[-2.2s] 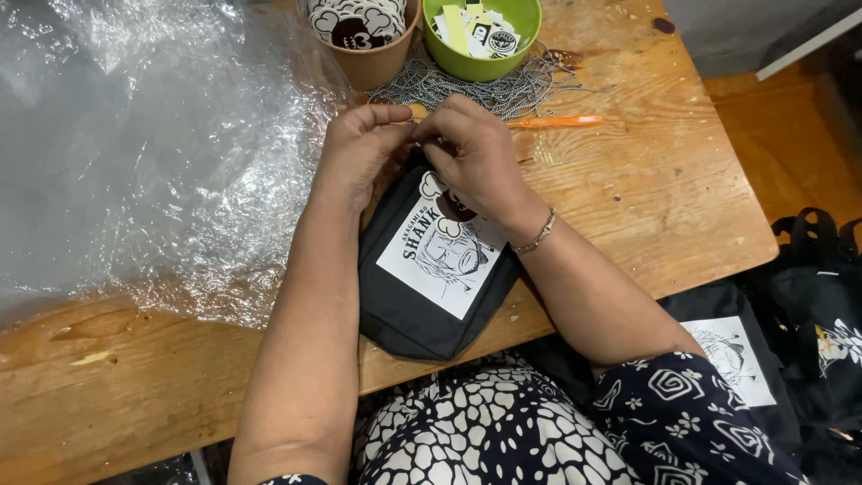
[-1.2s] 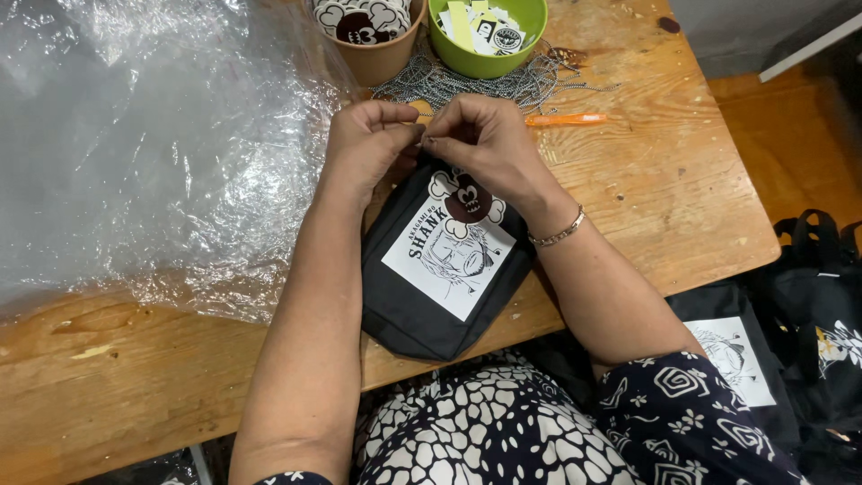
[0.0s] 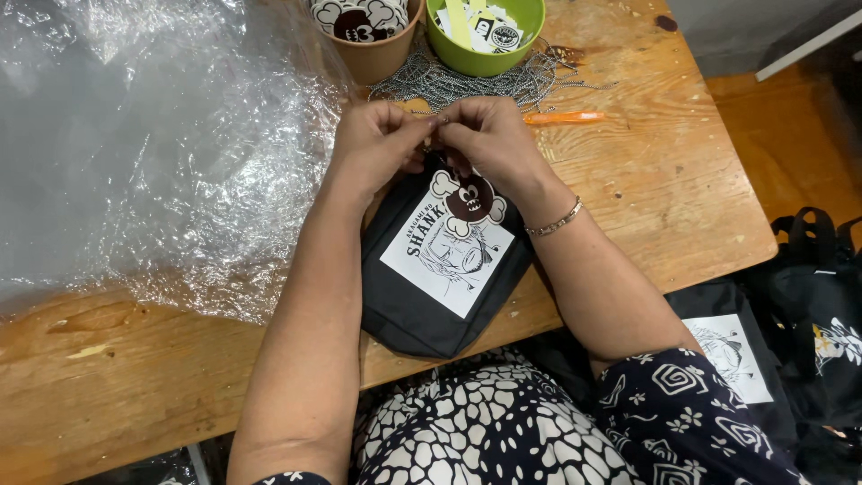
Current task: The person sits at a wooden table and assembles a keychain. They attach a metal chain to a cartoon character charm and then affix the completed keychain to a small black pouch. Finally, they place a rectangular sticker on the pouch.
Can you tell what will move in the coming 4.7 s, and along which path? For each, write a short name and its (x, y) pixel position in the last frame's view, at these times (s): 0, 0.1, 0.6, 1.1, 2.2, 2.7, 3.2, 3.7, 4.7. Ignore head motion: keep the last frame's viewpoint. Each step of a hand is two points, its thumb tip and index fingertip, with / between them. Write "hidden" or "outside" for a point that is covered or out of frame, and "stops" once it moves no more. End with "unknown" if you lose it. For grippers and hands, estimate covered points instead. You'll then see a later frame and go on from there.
left hand: (435, 122)/(424, 129) (434, 130)/(419, 143) (429, 133)/(423, 140) (430, 152)/(441, 129) (423, 121)/(423, 131) (412, 123)/(418, 129) (437, 129)/(423, 125) (446, 161)/(431, 129) (442, 156)/(430, 129)
right hand: (437, 132)/(432, 132) (442, 135)/(431, 131) (432, 139)/(426, 127) (438, 146)/(427, 138) (446, 134)/(434, 127) (462, 155)/(458, 154) (449, 171)/(450, 167) (455, 184)/(457, 179) (458, 186)/(459, 177)

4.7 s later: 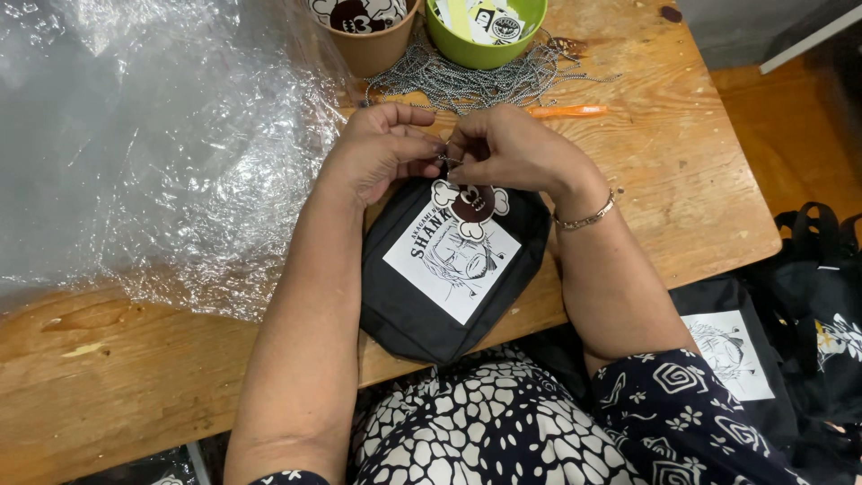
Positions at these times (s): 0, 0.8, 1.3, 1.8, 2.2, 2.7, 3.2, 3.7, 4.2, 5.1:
black pouch with white Shanks print: (451, 256) (451, 257) (451, 258) (450, 253) (450, 261) (448, 260) (433, 233) (422, 233) (425, 234) (436, 246)
skull and crossbones keychain charm: (471, 201) (466, 201) (465, 201) (476, 196) (494, 204) (503, 213) (502, 200) (503, 212) (503, 213) (529, 235)
left hand: (441, 151)/(429, 123) (444, 142)/(424, 116) (438, 143)/(412, 109) (461, 173)/(447, 144) (454, 170)/(460, 164) (448, 221)/(427, 183) (392, 181)/(425, 135) (461, 195)/(418, 139) (478, 206)/(423, 148) (488, 207)/(448, 152)
right hand: (457, 182)/(458, 173) (450, 178)/(456, 174) (454, 189)/(463, 182) (486, 161)/(489, 138) (470, 175)/(472, 151) (468, 183)/(462, 153) (469, 164)/(473, 128) (468, 202)/(459, 136) (469, 186)/(473, 142) (458, 171)/(452, 155)

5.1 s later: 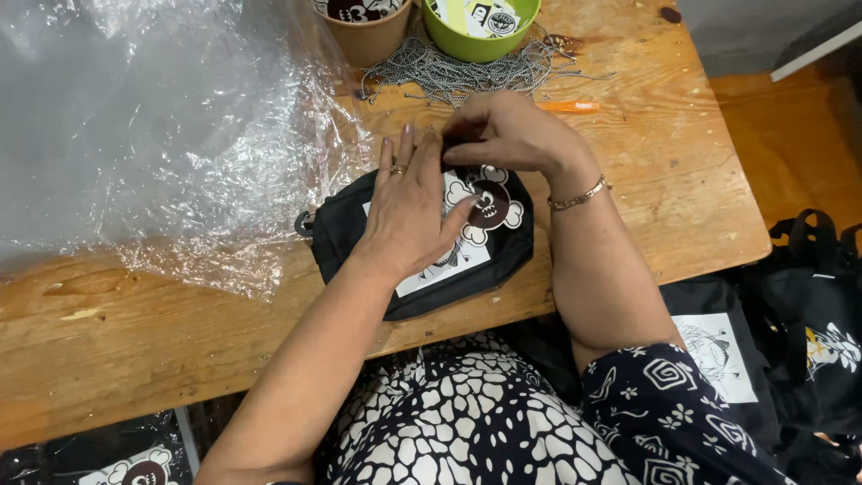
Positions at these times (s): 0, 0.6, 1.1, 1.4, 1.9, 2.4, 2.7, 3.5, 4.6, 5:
black pouch with white Shanks print: (423, 232) (424, 235) (436, 235) (450, 225) (452, 224) (451, 209) (437, 192) stops
left hand: (475, 195)/(438, 139) (424, 179)/(397, 166) (432, 172)/(419, 159) (411, 167)/(392, 157) (413, 166)/(403, 165) (423, 147)/(420, 131) (446, 152)/(424, 115) (433, 48)/(459, 8) (455, 33)/(452, 28) (444, 40)/(449, 39)
right hand: (447, 159)/(443, 143) (463, 170)/(468, 156) (451, 173)/(457, 160) (477, 162)/(495, 153) (461, 169)/(463, 131) (449, 156)/(473, 152) (452, 134)/(467, 136) (492, 13)/(500, 29) (469, 19)/(467, 28) (470, 3)/(485, 6)

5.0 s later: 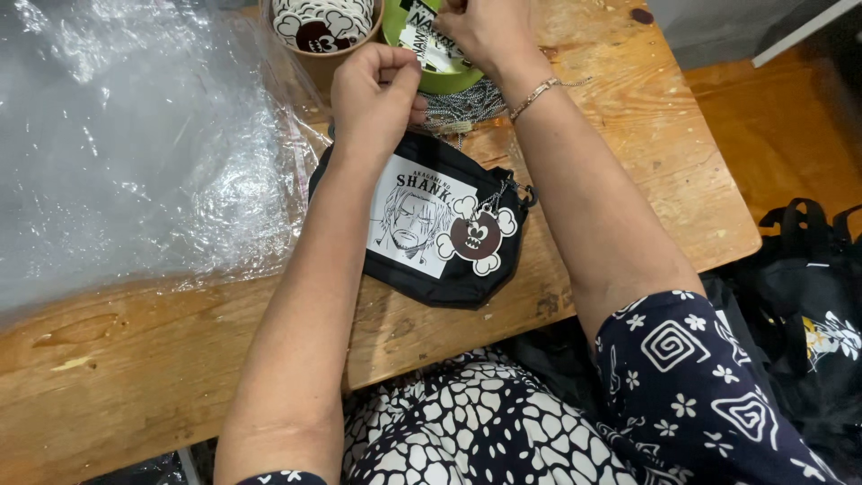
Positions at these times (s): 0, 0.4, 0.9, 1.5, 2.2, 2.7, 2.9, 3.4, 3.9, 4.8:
black rectangular sticker with white lettering: (444, 22) (418, 38) (398, 147) (362, 152) (370, 215) (383, 243) (372, 259) stops
left hand: (414, 65)/(418, 63) (378, 51)/(386, 59) (391, 103)/(386, 113) (383, 150)/(374, 149) (371, 197)/(374, 184) (376, 220)/(375, 209) (349, 199)/(337, 186) (352, 233)/(338, 193) stops
right hand: (441, 20)/(456, 23) (423, 41)/(428, 46) (404, 140)/(411, 141) (406, 170)/(402, 160) (417, 195)/(411, 182) (400, 229)/(412, 226) (394, 248)/(399, 241) (391, 240)/(386, 228) (399, 246)/(388, 230) (394, 249)/(378, 235)

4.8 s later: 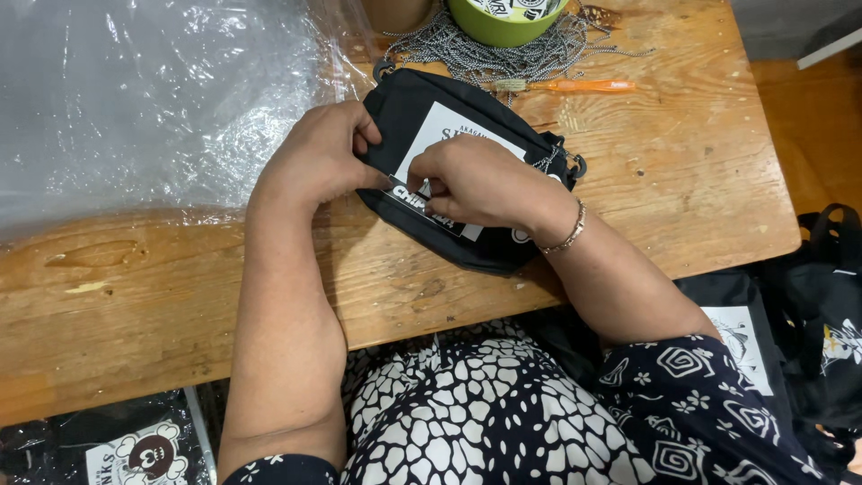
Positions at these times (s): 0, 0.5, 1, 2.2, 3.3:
black pouch with white Shanks print: (459, 174) (454, 173) (470, 191) (471, 195) (485, 198)
left hand: (388, 190)/(375, 145) (382, 137)/(362, 130) (389, 131)/(369, 128) (289, 75)/(220, 34) (357, 88)/(331, 90)
right hand: (430, 205)/(415, 189) (469, 112)/(473, 82) (507, 131)/(506, 123) (470, 124)/(473, 67) (487, 109)/(479, 73)

